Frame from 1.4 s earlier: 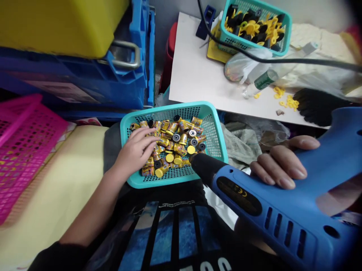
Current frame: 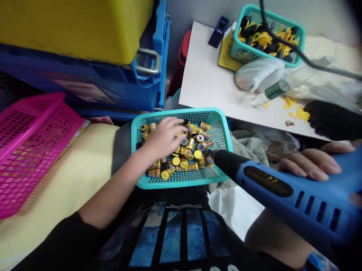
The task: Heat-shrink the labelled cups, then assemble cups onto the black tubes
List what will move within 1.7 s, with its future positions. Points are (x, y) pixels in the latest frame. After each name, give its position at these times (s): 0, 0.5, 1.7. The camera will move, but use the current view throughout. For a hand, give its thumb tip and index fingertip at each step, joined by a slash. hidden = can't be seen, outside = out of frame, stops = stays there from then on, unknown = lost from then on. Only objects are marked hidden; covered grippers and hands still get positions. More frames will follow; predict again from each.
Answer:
blue heat gun: (304, 196) (329, 190) (335, 199)
left hand: (185, 135)/(187, 131) (181, 161)/(185, 150) (190, 152)/(189, 154)

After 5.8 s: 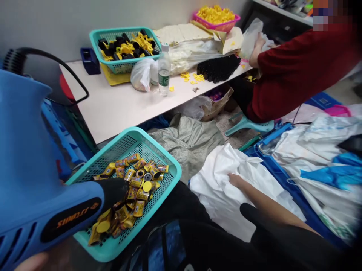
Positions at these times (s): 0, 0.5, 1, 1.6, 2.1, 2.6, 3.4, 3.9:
blue heat gun: hidden (19, 210) (112, 180) (168, 192) (155, 185) (133, 204) (109, 219) (51, 269)
teal basket of labelled cups: (127, 192) (127, 192) (127, 192) (127, 192) (137, 193) (126, 205) (101, 235) (99, 239)
white plastic sack: (238, 188) (185, 210) stops
right hand: (225, 172)/(226, 171) (177, 149)/(176, 144) (73, 130)/(95, 121) (149, 125)/(152, 124) (132, 134)/(146, 125) (87, 147)/(112, 138) (53, 182)/(92, 159) unknown

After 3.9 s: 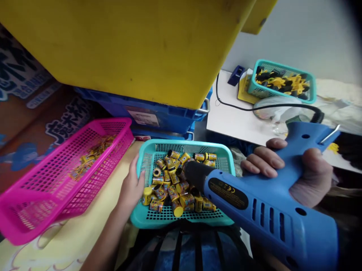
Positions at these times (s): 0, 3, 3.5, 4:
blue heat gun: (274, 199) hidden (259, 173) (240, 185)

